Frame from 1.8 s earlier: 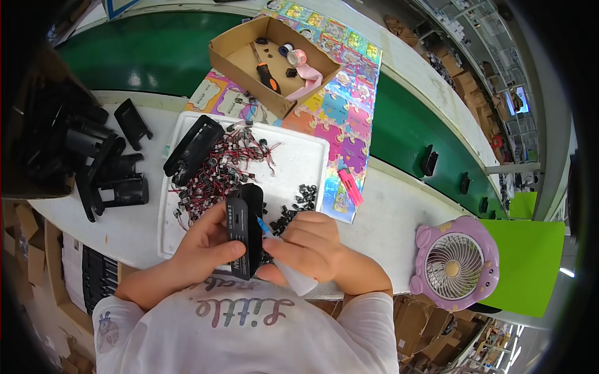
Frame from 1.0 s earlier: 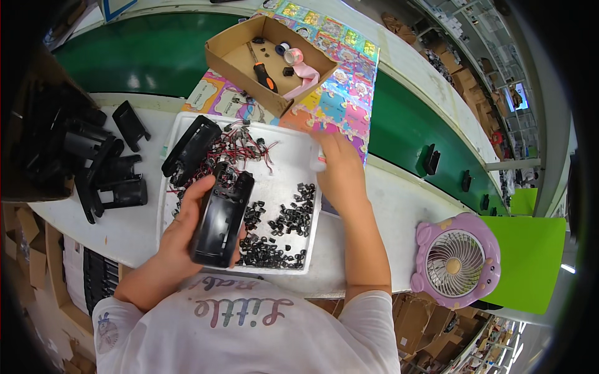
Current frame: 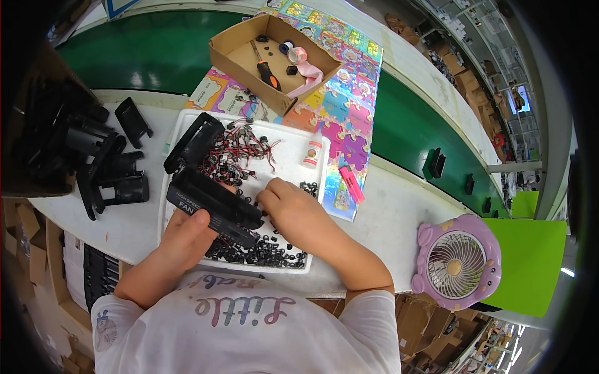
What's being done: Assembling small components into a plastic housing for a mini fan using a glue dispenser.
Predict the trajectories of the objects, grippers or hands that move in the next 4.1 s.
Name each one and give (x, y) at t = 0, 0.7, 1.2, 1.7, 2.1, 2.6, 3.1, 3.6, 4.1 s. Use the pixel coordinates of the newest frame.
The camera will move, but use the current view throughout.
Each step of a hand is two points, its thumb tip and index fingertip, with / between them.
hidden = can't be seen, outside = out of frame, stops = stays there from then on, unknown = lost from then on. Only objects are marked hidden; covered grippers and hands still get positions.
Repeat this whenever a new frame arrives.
black plastic fan housing: (213, 207) (225, 211) (219, 209) (218, 209) (216, 212) (234, 245) (223, 208) (218, 213) (217, 220)
white glue bottle with blue nozzle: (313, 151) (313, 151) (313, 151) (313, 151) (313, 151) (313, 151) (313, 156) (313, 157) (302, 281)
left hand: (196, 213)/(223, 183) (210, 208)/(247, 196) (204, 208)/(240, 193) (205, 210)/(241, 191) (224, 240)/(234, 189) (255, 268)/(251, 212) (218, 216)/(237, 193) (208, 231)/(234, 195) (214, 245)/(231, 193)
right hand: (271, 212)/(265, 201) (264, 200)/(261, 195) (267, 201)/(265, 195) (267, 204)/(262, 193) (260, 223)/(261, 211) (262, 219)/(275, 213) (325, 163)/(311, 146) (321, 163)/(314, 152) (271, 296)/(276, 259)

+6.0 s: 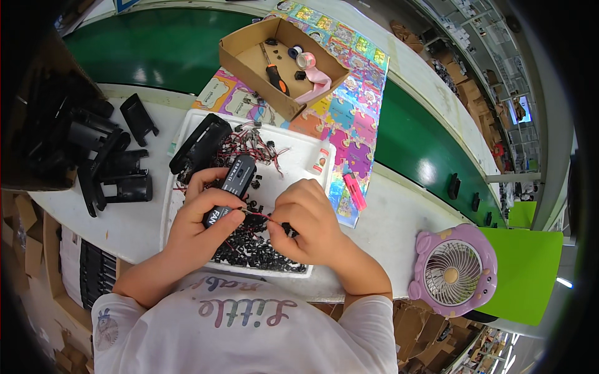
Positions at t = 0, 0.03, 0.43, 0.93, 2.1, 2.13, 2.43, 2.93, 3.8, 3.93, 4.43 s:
black plastic fan housing: (232, 190) (233, 190) (266, 200) (270, 222) (278, 224) (277, 223) (277, 222) (263, 223) (402, 127) (409, 141) (414, 159)
black plastic fan housing: (139, 119) (139, 119) (139, 119) (139, 119) (139, 119) (139, 119) (139, 119) (139, 119) (139, 119) (137, 120) (141, 84)
small component with red and black wires: (255, 214) (254, 214) (269, 225) (278, 194) hidden hidden hidden hidden hidden hidden hidden
left hand: (238, 218)/(240, 204) (238, 217)/(240, 205) (253, 230)/(258, 220) (240, 209)/(252, 183) (258, 213)/(266, 189) (258, 213)/(267, 191) (253, 207)/(266, 189) (245, 199)/(263, 187) (127, 129)/(151, 96) (115, 130)/(141, 99) (142, 114)/(132, 79)
right hand: (269, 225)/(273, 217) (267, 227)/(271, 216) (263, 234)/(265, 217) (284, 202)/(287, 196) (280, 209)/(283, 203) (281, 209)/(283, 204) (276, 205)/(280, 197) (277, 203)/(279, 180) (390, 145)/(398, 141) (398, 150)/(404, 149) (293, 172)/(292, 163)

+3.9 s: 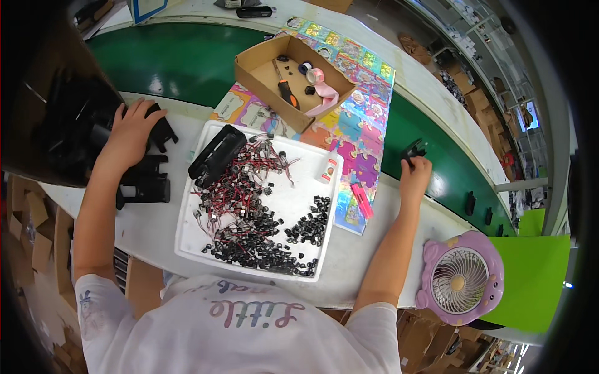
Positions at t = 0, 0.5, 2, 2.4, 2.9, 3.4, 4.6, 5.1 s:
black plastic fan housing: (160, 127) (168, 94) (237, 205) (236, 224) (237, 241) (234, 203) (234, 208) (235, 212)
white glue bottle with blue nozzle: (329, 168) (329, 168) (329, 168) (329, 168) (329, 168) (329, 168) (311, 266) (302, 265)
left hand: (137, 135)/(162, 108) (165, 121)/(156, 89) (226, 204)/(251, 179) (250, 263)/(242, 200) (254, 277)/(241, 218) (235, 219)/(233, 184) (223, 220)/(236, 181) (226, 229)/(238, 185)
right hand: (404, 161)/(409, 160) (303, 181)/(302, 172) (286, 202)/(288, 191) (278, 223)/(279, 215) (276, 228)/(280, 221) (328, 181)/(331, 174) (280, 274)/(286, 240) (270, 281)/(277, 241)

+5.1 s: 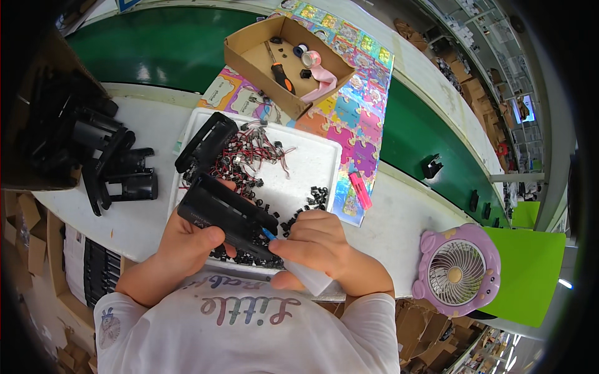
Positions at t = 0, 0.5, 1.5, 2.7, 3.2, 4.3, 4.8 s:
black plastic fan housing: (227, 215) (227, 213) (212, 198) (225, 210) (224, 208) (232, 217) (255, 225)
white glue bottle with blue nozzle: (303, 270) (304, 269) (317, 158) stops
left hand: (218, 231)/(229, 179) (216, 229)/(228, 179) (173, 197)/(196, 176) (226, 224)/(242, 179) (221, 213)/(242, 176) (241, 238)/(239, 177) (271, 260)/(259, 205)
right hand: (268, 284)/(274, 243) (268, 281)/(275, 242) (294, 186)/(294, 178) (265, 206)/(263, 194) (262, 211)/(259, 202) (264, 207)/(266, 197) (259, 221)/(265, 214)

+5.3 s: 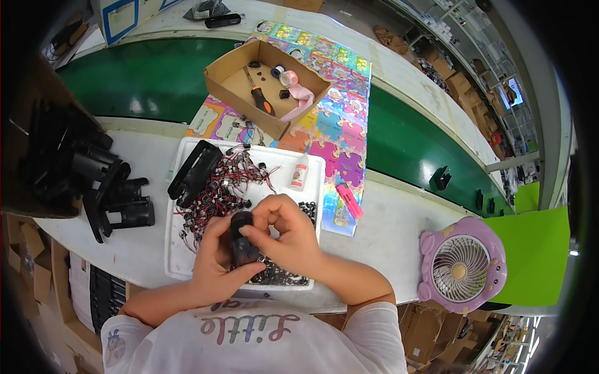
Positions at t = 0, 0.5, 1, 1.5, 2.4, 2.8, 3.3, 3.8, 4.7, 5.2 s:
black plastic fan housing: (243, 239) (236, 238) (235, 237) (236, 242) (217, 235) (222, 238) (233, 244) stops
white glue bottle with blue nozzle: (299, 174) (300, 180) (290, 271) (280, 268) (297, 197) (303, 175) stops
small component with red and black wires: hidden hidden hidden hidden (263, 169) (249, 202) (241, 222) hidden hidden hidden
left hand: (260, 268)/(239, 218) (242, 254)/(236, 208) (242, 259)/(236, 209) (244, 268)/(237, 212) (219, 246)/(225, 211) (220, 242)/(235, 219) (225, 240)/(249, 230) (226, 236)/(252, 231) (233, 234)/(250, 223) (226, 219)/(253, 225)
right hand: (247, 233)/(255, 217) (315, 181)/(300, 167) (258, 266)/(263, 245) (251, 262)/(256, 242) (266, 176)/(272, 169) (262, 206)/(257, 198) (249, 231)/(249, 223) (252, 228)/(263, 227) (253, 232)/(253, 229) (250, 222)/(251, 209)

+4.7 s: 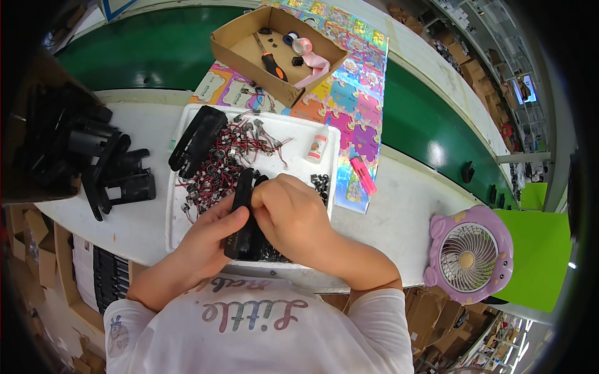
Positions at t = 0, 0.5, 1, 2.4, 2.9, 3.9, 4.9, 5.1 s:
black plastic fan housing: (243, 215) (242, 217) (250, 219) (416, 126) stops
black plastic fan housing: (197, 140) (197, 140) (197, 140) (194, 144) (215, 175) (228, 186) (225, 246) (229, 250)
left hand: (240, 207)/(258, 196) (232, 191)/(261, 198) (242, 200)/(266, 201) (193, 158)/(186, 138) (192, 174)/(238, 192) (215, 197)/(252, 180) (262, 269)/(233, 212) (267, 268)/(232, 217)
right hand: (261, 206)/(262, 202) (258, 195)/(261, 181) (261, 201)/(263, 188) (341, 147)/(342, 143) (310, 190)/(309, 188) (277, 198)/(273, 188) (262, 222)/(265, 216) (262, 222)/(262, 217)

